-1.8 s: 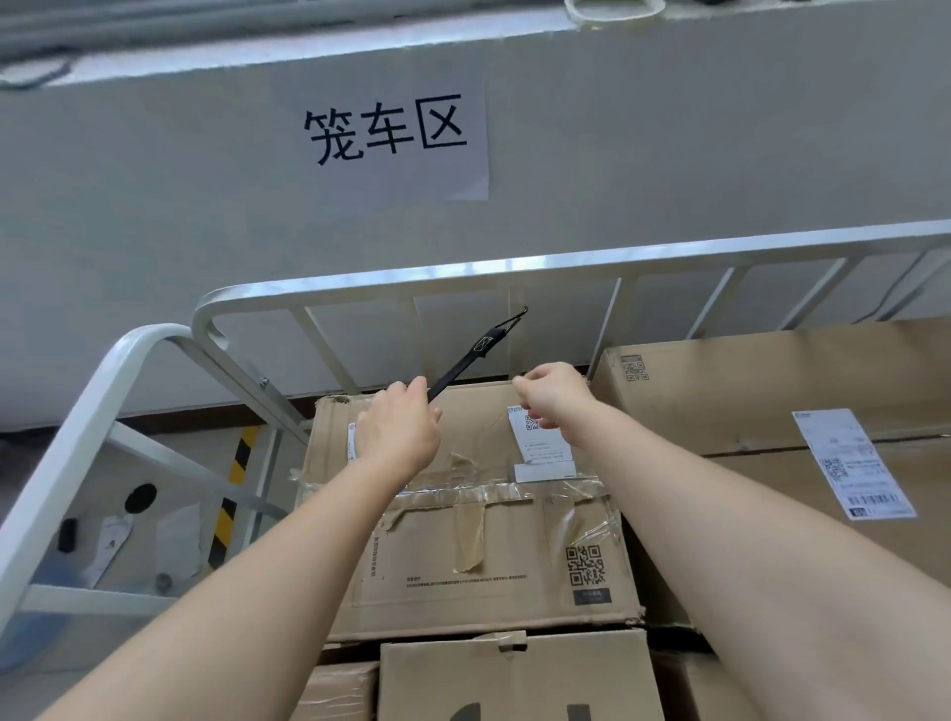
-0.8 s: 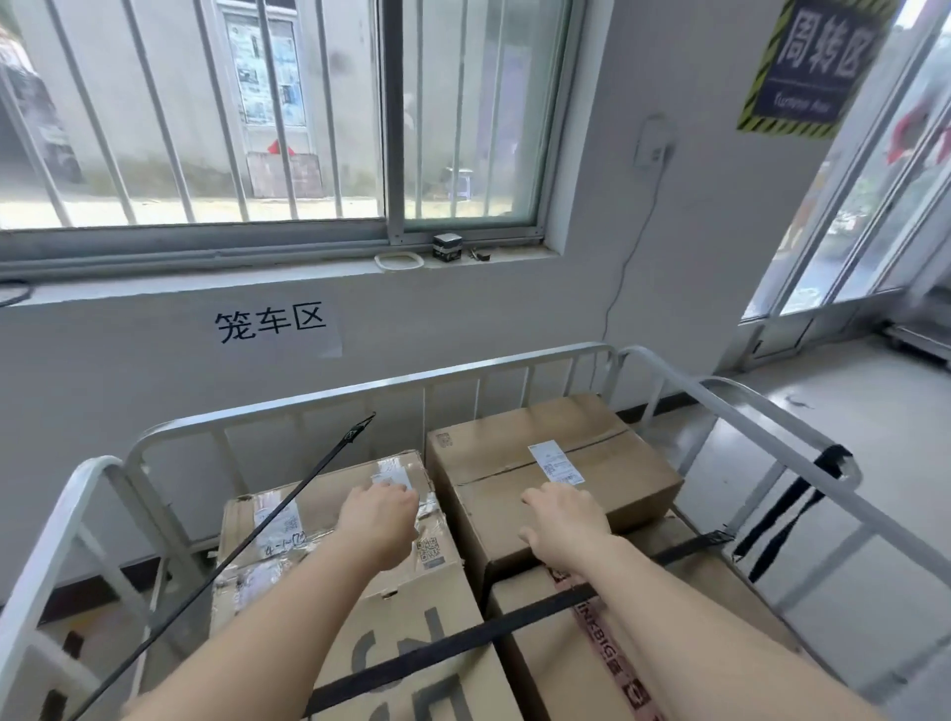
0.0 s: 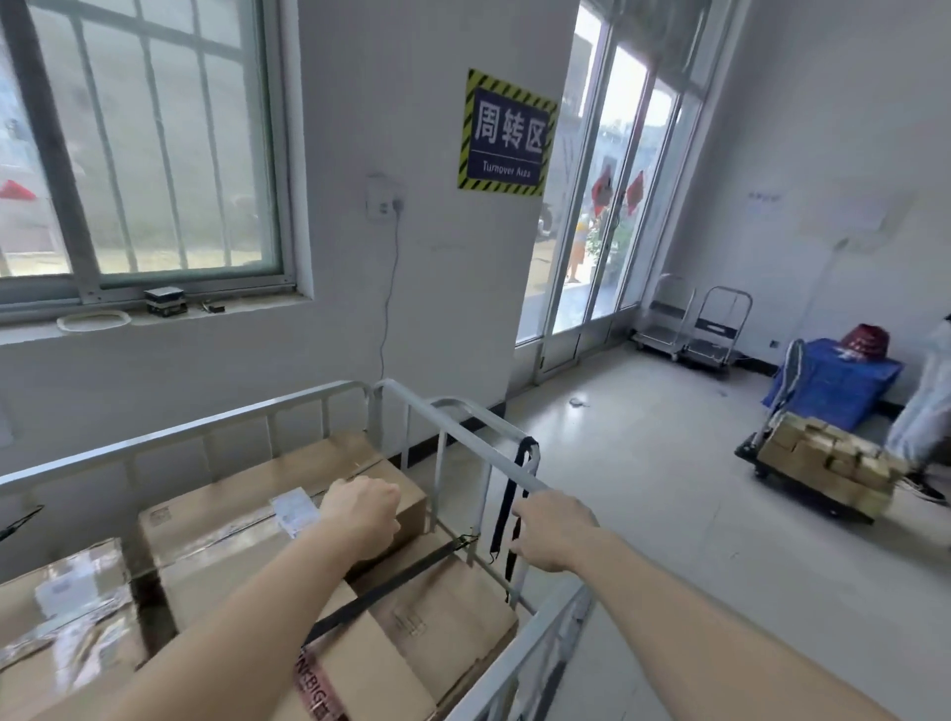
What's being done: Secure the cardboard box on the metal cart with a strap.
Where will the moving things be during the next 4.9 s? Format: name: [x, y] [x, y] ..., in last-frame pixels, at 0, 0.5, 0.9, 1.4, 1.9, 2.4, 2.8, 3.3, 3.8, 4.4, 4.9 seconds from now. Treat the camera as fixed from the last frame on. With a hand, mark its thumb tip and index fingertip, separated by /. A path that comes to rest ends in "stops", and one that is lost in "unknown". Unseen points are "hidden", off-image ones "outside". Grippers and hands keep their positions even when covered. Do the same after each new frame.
black elastic strap with metal hooks: [517, 483] [517, 483] [517, 483] [517, 483] [517, 470] [484, 359] [513, 334] [463, 251] [431, 302] [355, 281] [342, 336]
left hand: [395, 513]/[389, 503] [506, 457]/[497, 453] [529, 433]/[519, 431] [534, 441]/[527, 447] [538, 423]/[533, 426] [501, 280]/[509, 286] [557, 312]/[553, 321] [512, 212]/[508, 226] [476, 270]/[463, 261] [387, 253]/[393, 265] [366, 282]/[358, 278]
right hand: [514, 539]/[524, 528] [580, 476]/[581, 461] [568, 441]/[566, 431] [574, 445]/[566, 439] [545, 440]/[536, 436] [551, 386]/[558, 389] [549, 310]/[557, 316] [524, 313]/[528, 321] [471, 278]/[464, 276] [429, 291]/[431, 293] [363, 280]/[365, 281]

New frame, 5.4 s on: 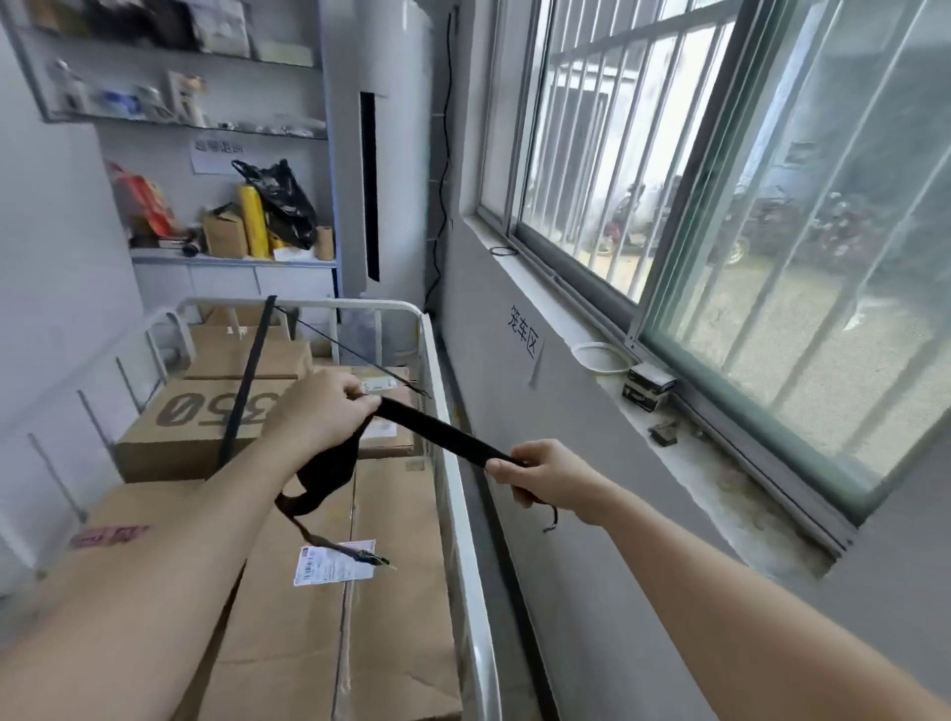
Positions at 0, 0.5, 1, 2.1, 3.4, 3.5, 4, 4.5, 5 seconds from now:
black elastic strap with metal hooks: [336, 461] [234, 497] [243, 523] [228, 545] [292, 406] [296, 405] [302, 403] [298, 396] [309, 404]
left hand: [377, 392]/[364, 410] [262, 422]/[250, 443] [260, 450]/[245, 464] [218, 471]/[219, 479] [300, 368]/[299, 376] [303, 369]/[302, 376] [311, 382]/[301, 395] [306, 381]/[294, 397] [317, 383]/[311, 396]
right hand: [485, 462]/[503, 481] [420, 397]/[408, 399] [354, 371]/[350, 375] [260, 406]/[261, 407] [340, 320]/[342, 323] [340, 319]/[341, 324] [336, 333]/[336, 335] [324, 329]/[325, 332] [303, 361]/[303, 365]

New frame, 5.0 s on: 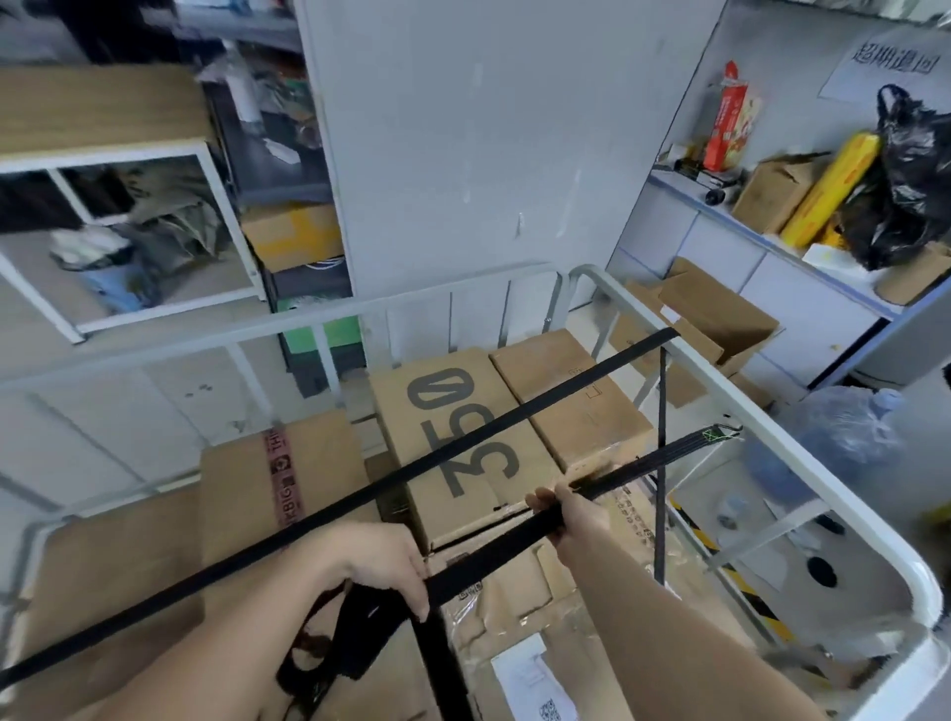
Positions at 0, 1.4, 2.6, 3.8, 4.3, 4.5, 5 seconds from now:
black elastic strap with metal hooks: [446, 583] outside hidden outside outside outside outside
left hand: [431, 608]/[418, 604] outside unknown
right hand: [555, 487]/[550, 493] outside unknown

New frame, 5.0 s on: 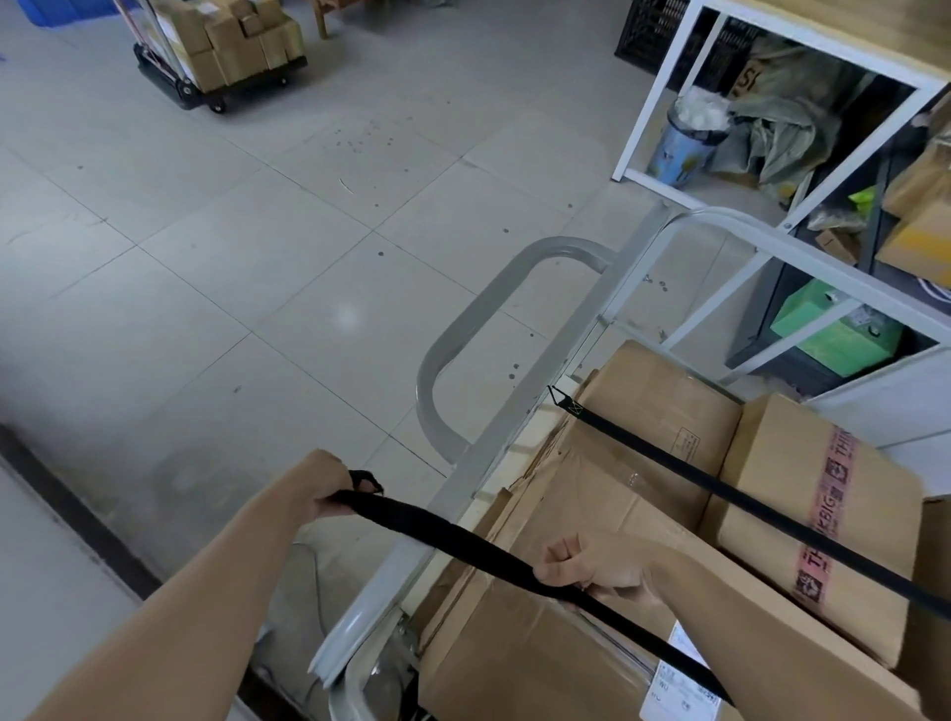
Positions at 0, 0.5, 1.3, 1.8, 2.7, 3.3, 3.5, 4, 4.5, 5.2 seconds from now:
black elastic strap with metal hooks: [498, 562] [481, 577] [464, 616] [475, 621] [559, 571] [626, 600] [682, 630] [663, 508] outside [904, 400]
left hand: [348, 489]/[353, 474] [285, 450]/[294, 458] [400, 477]/[397, 492] [419, 488]/[414, 506] [366, 417]/[363, 424] [598, 359]/[591, 364] [722, 453]/[705, 469] [899, 473]/[896, 504] [925, 438]/[926, 458] [876, 395]/[877, 416]
right hand: [526, 574]/[544, 580] [525, 581]/[540, 584] [473, 512]/[475, 501] [479, 512]/[480, 519] [680, 498]/[667, 508] [815, 514]/[794, 516] [874, 523]/[852, 526] outside outside [933, 392]/[925, 403]

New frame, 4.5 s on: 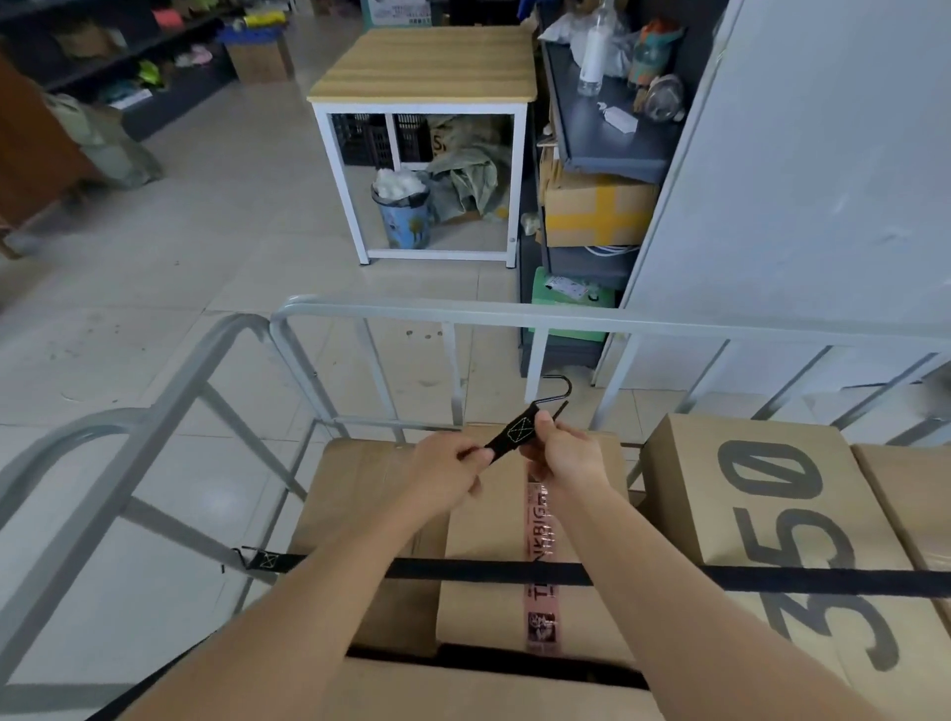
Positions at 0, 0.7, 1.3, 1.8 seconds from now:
black elastic strap with metal hooks: [502, 442] [512, 396] [481, 406] [334, 515]
left hand: [487, 448]/[490, 471] [494, 402]/[499, 423] [462, 413]/[464, 435] [438, 468]/[433, 416]
right hand: [538, 418]/[532, 425] [553, 366]/[546, 383] [528, 378]/[520, 393] [544, 472]/[546, 473]

